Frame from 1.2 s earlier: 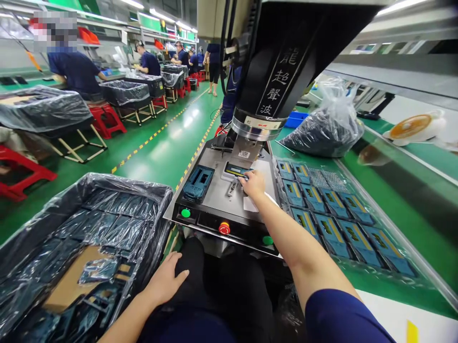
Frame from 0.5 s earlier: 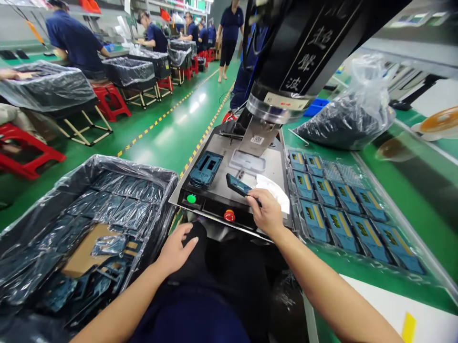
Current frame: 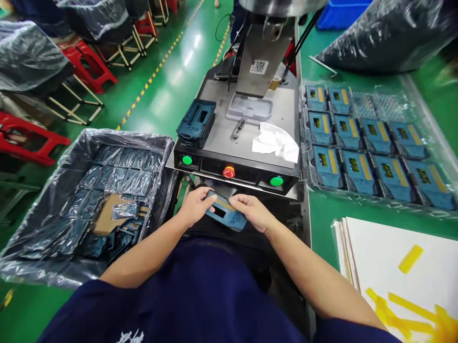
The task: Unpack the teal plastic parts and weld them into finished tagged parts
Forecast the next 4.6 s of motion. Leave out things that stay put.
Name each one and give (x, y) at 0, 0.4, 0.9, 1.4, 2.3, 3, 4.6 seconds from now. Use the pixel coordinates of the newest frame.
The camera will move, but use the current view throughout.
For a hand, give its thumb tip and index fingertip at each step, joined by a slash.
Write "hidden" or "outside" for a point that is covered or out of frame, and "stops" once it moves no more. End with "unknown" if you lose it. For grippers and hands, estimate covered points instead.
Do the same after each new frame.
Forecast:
teal plastic housing with yellow strip: (225, 212) (222, 217) (227, 218) (226, 216) (389, 111) (377, 94) (392, 99)
left hand: (220, 197)/(216, 193) (218, 203)/(214, 201) (230, 211)/(214, 187) (217, 197)/(213, 193) (218, 192)/(210, 191) (212, 186)/(205, 189) unknown
right hand: (227, 201)/(228, 205) (225, 211)/(225, 210) (233, 199)/(223, 205) (233, 201)/(225, 202) (371, 124)/(407, 115) (361, 101)/(386, 102) (414, 265)/(424, 255)

